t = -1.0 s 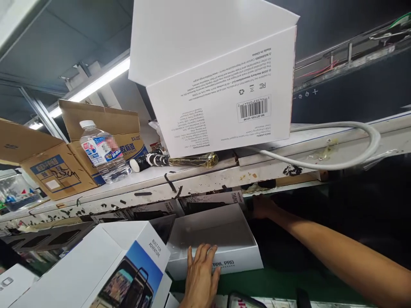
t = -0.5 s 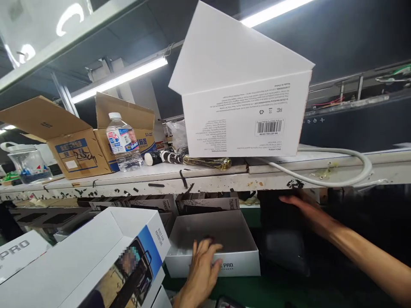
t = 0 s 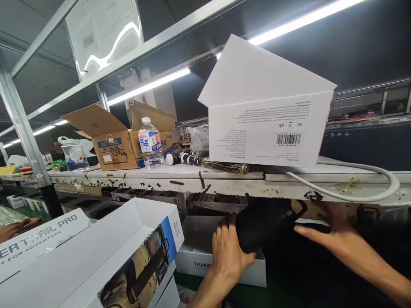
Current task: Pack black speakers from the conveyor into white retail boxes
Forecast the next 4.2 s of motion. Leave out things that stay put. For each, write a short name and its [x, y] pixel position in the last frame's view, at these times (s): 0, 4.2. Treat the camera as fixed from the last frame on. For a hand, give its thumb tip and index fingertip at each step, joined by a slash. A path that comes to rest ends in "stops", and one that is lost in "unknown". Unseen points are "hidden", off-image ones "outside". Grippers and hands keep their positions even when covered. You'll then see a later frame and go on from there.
black speaker: [266, 222] [214, 217]
left hand: [252, 258]/[236, 218] [208, 234]/[207, 206]

